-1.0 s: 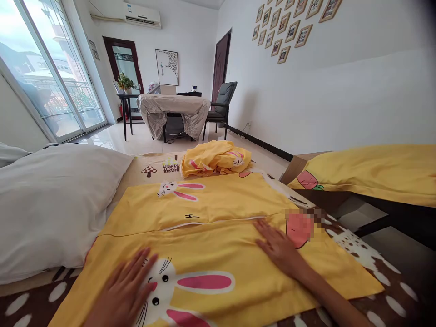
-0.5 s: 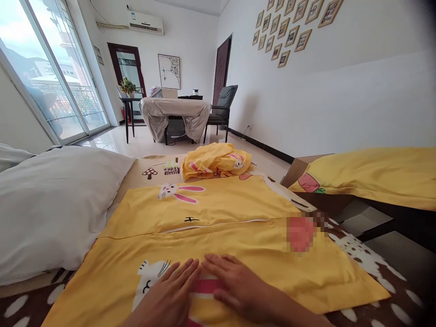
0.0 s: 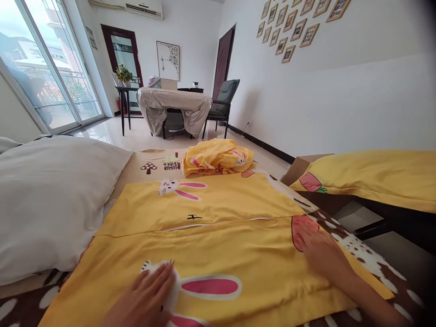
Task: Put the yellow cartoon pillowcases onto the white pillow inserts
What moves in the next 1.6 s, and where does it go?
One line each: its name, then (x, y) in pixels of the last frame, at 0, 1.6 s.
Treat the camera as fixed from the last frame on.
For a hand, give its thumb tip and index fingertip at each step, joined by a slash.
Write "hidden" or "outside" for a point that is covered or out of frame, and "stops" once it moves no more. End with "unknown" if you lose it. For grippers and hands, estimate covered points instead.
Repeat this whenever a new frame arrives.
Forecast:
left hand: (169, 308)/(181, 277) outside
right hand: (294, 238)/(288, 230) (266, 219)/(262, 221)

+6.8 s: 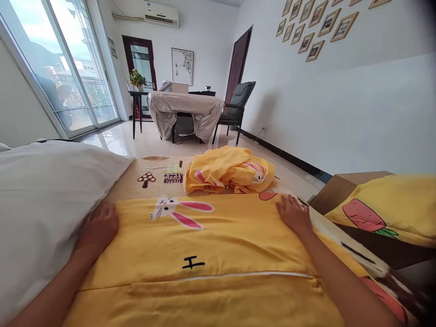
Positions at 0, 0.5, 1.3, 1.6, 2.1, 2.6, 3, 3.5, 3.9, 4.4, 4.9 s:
left hand: (118, 215)/(118, 205) (166, 213)/(169, 207) (177, 206)/(179, 207) (197, 209)/(198, 210) (196, 226)/(201, 215) (109, 236)/(116, 225) (187, 259)/(191, 244) (128, 242)/(129, 225) (128, 240)/(130, 225) (155, 237)/(156, 226) (226, 273)/(222, 237)
right hand: (280, 203)/(281, 196) (249, 210)/(245, 204) (226, 210)/(225, 207) (213, 213)/(214, 213) (208, 230)/(205, 216) (302, 230)/(299, 217) (203, 253)/(195, 241) (227, 221)/(226, 208) (257, 229)/(252, 216) (203, 297)/(195, 270) (203, 308)/(199, 275)

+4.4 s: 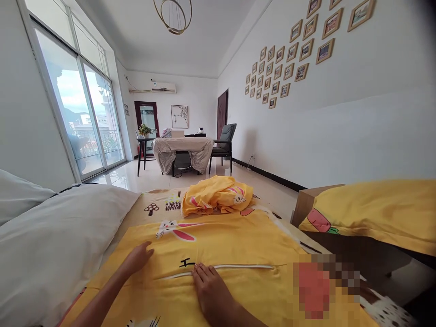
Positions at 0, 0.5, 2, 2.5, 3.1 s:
left hand: (160, 249)/(161, 243) (212, 270)/(211, 247) (203, 239)/(199, 234) (198, 241)/(201, 240) (122, 243)/(122, 227)
right hand: (196, 291)/(191, 273) (197, 303)/(194, 279) outside/(193, 319) (228, 246)/(227, 238) unknown

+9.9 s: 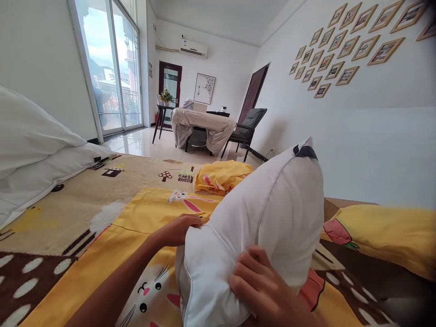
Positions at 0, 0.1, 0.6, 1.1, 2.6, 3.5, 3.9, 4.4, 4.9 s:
yellow rabbit-print pillowcase: (170, 262) (169, 260) (166, 260) (164, 260) (144, 248) (161, 264) (160, 265) (161, 261) (187, 273)
white pillow insert: (262, 232) (262, 229) (250, 227) (245, 228) (248, 230) (245, 224) (255, 227) (248, 228) (250, 221)
left hand: (198, 234)/(192, 235) (195, 232)/(189, 232) (183, 233)/(180, 232) (190, 233)/(182, 233) (198, 244)/(194, 250) (185, 225)/(183, 227) (176, 235)/(190, 235) (174, 228)/(176, 231) (225, 325)/(217, 264)
right hand: (242, 289)/(240, 301) (231, 287)/(228, 298) (216, 308)/(215, 282) (238, 250)/(237, 250) (255, 234)/(257, 234) (228, 275)/(230, 282) (204, 301)/(209, 313) (204, 298)/(208, 299) (226, 261)/(234, 269)

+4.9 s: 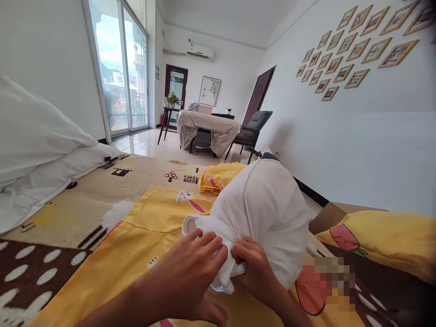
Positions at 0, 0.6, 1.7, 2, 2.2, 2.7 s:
white pillow insert: (258, 223) (245, 210) (231, 204) (217, 205) (215, 205) (253, 189)
left hand: (234, 320)/(225, 262) (209, 230)/(208, 236) (203, 220)/(209, 222) (180, 196)/(175, 212) (198, 222)/(203, 226) (169, 210)/(177, 217)
right hand: (234, 260)/(241, 268) (231, 246)/(223, 230) (224, 240)/(218, 234) (227, 224)/(215, 187) (204, 215)/(201, 182) (253, 166)/(254, 171)

